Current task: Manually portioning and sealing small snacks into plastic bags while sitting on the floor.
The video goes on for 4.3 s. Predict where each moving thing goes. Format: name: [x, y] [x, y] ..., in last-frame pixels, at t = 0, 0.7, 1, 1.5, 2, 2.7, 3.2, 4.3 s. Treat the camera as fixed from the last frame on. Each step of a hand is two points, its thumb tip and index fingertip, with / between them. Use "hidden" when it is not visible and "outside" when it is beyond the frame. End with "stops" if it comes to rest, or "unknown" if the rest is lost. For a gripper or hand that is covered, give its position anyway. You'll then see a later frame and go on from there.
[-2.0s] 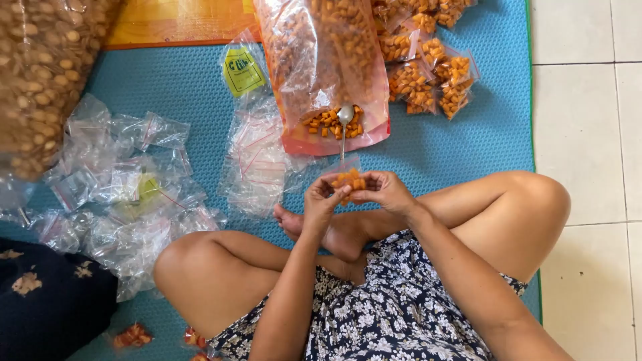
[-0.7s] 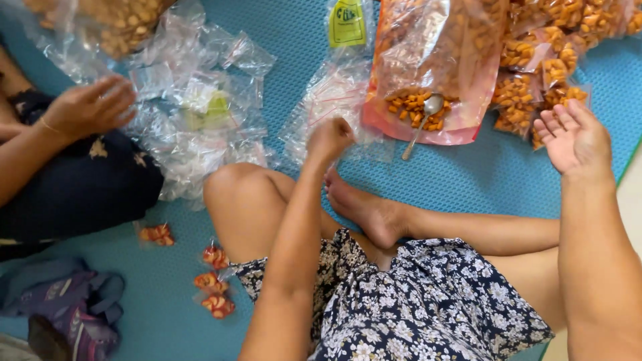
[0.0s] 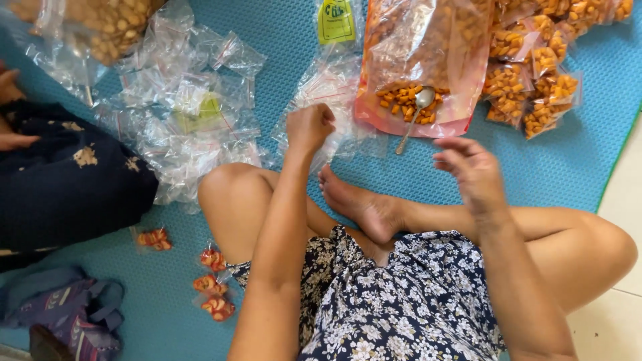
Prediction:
metal spoon: [417, 110] [417, 110] [417, 110] [417, 110] [417, 110] [420, 113] [444, 115] [415, 117]
small clear zip bag: [329, 130] [395, 165] [399, 161] [400, 163] [401, 170] [386, 160] [388, 155] [384, 148]
left hand: [330, 127]/[328, 122] [399, 173]/[389, 159] [400, 167]/[393, 166] [391, 174]/[388, 165] [403, 184]/[411, 145] [395, 164]/[393, 149] [396, 159]/[394, 146] [395, 154]/[388, 137]
right hand: [448, 152]/[448, 139] [400, 170]/[407, 155] [393, 172]/[399, 161] [413, 163]/[408, 166] [404, 172]/[396, 164] [397, 145]/[412, 140] [443, 137]/[445, 120] [426, 126]/[422, 115]

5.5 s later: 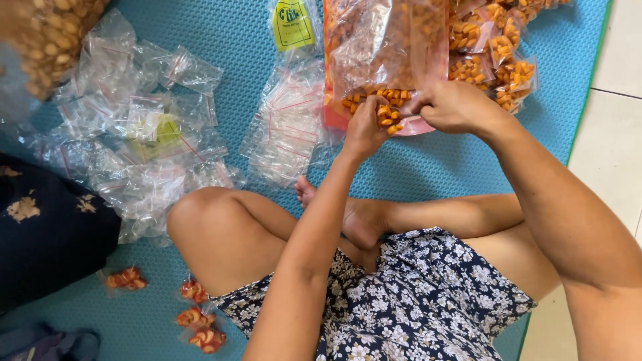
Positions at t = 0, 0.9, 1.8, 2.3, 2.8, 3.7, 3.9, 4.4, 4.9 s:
metal spoon: [403, 114] [445, 149] [427, 164] [415, 163] [400, 140] [392, 105] [367, 109] [401, 109] [416, 119]
small clear zip bag: [385, 117] [363, 123] [296, 144] [294, 144] [293, 142] [327, 141] [325, 138] [360, 134] [382, 118]
left hand: [398, 131]/[384, 104] [375, 136]/[365, 110] [321, 146]/[299, 130] [318, 144]/[296, 130] [317, 143]/[295, 129] [344, 146]/[330, 127] [343, 142]/[326, 124] [371, 143]/[362, 115] [389, 130]/[379, 86]
right hand: [427, 114]/[418, 121] [477, 146]/[472, 148] [453, 156]/[449, 157] [443, 156]/[440, 156] [425, 146]/[422, 142] [393, 116]/[391, 113] [379, 117]/[375, 113] [414, 118]/[411, 112] [441, 126]/[437, 123]

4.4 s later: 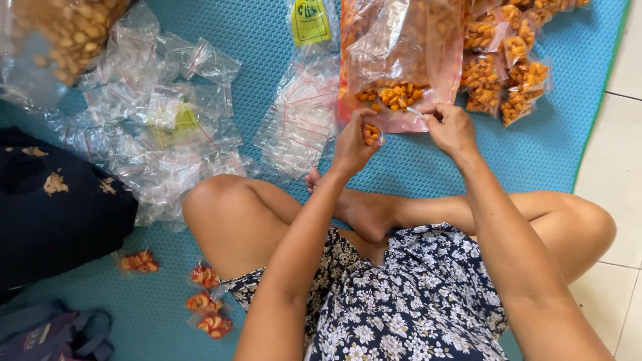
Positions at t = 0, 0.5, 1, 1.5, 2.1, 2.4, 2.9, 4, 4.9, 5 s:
metal spoon: [412, 110] [432, 120] [425, 99] [428, 93] [388, 116] [368, 102] [418, 116] [410, 115] [404, 128] [404, 128]
small clear zip bag: [370, 133] [393, 118] [398, 105] [396, 105] [358, 127] [350, 126] [372, 123] [389, 118] [421, 113] [418, 122]
left hand: [381, 142]/[373, 114] [400, 130]/[392, 86] [409, 119]/[395, 88] [410, 117]/[394, 94] [379, 134]/[360, 102] [369, 133]/[350, 102] [382, 134]/[372, 100] [403, 132]/[390, 103] [435, 149]/[411, 98] [428, 148]/[414, 116]
right hand: [425, 119]/[422, 114] [452, 128]/[448, 125] [440, 107]/[438, 107] [453, 115]/[450, 113] [405, 131]/[399, 127] [381, 115]/[375, 106] [440, 130]/[428, 120] [422, 125]/[414, 105] [436, 118]/[436, 120] [437, 124]/[438, 127]

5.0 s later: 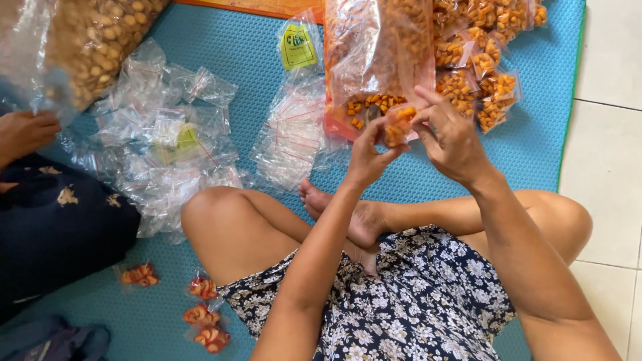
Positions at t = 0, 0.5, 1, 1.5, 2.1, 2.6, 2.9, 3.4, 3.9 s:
small clear zip bag: [398, 124] [409, 121] [381, 125] [370, 130] [372, 132] [371, 134] [376, 129] [461, 167] [419, 153]
left hand: [411, 149]/[395, 121] [410, 137]/[401, 114] [377, 122]/[379, 119] [364, 119]/[365, 119] [364, 113]/[365, 116] [361, 111]/[365, 116] [371, 119]/[374, 112] [389, 179]/[385, 131] [408, 177]/[399, 134]
right hand: [413, 124]/[414, 126] [426, 120]/[424, 110] [389, 128]/[391, 113] [379, 121]/[383, 120] [375, 114]/[378, 117] [377, 108]/[378, 116] [374, 131]/[379, 125] [499, 157]/[498, 151] [448, 151]/[444, 139]

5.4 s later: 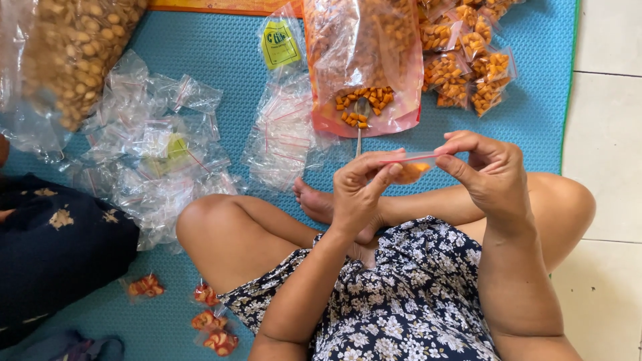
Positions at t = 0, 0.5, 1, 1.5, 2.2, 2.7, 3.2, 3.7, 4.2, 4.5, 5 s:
small clear zip bag: [412, 167] [416, 169] [421, 175] [416, 178] [418, 178] [417, 178] [411, 176] [413, 165] [416, 148] [413, 139] [458, 93]
left hand: [398, 171]/[398, 158] [402, 175]/[402, 162] [408, 179]/[409, 167] [409, 180]/[411, 171] [416, 185]/[415, 174] [416, 179]/[415, 172] [406, 175]/[404, 170] [391, 160]/[406, 161] [418, 172]/[403, 145] [410, 162]/[399, 142] [394, 166]/[383, 144]
right hand: [440, 164]/[445, 158] [439, 171]/[443, 161] [433, 177]/[438, 171] [429, 181]/[432, 176] [427, 184]/[432, 182] [418, 183]/[424, 181] [418, 181]/[426, 179] [438, 161]/[430, 162] [440, 132]/[432, 128] [421, 151]/[423, 137] [465, 93]/[470, 98]

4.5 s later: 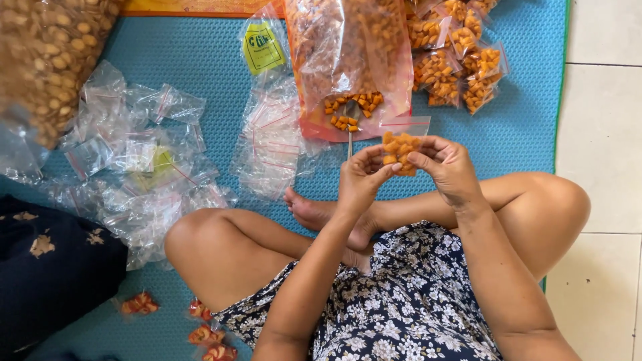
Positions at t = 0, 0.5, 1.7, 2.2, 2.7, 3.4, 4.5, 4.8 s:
small clear zip bag: [401, 149] [447, 95] [478, 56] stops
small clear zip bag: hidden hidden [278, 127] [320, 148] [352, 162] [355, 167] [352, 185] [353, 194]
left hand: [400, 167]/[388, 147] [384, 172]/[372, 149] [283, 122]/[276, 120] [318, 155]/[314, 147] [359, 174]/[350, 145] [362, 171]/[353, 152] [371, 205]/[357, 142] [366, 214]/[369, 177]
right hand: [411, 155]/[413, 140] [454, 91]/[459, 97] [401, 181]/[395, 171] [355, 157]/[346, 139] [357, 168]/[364, 150] [360, 177]/[357, 165] [365, 192]/[374, 191] [362, 204]/[370, 203]

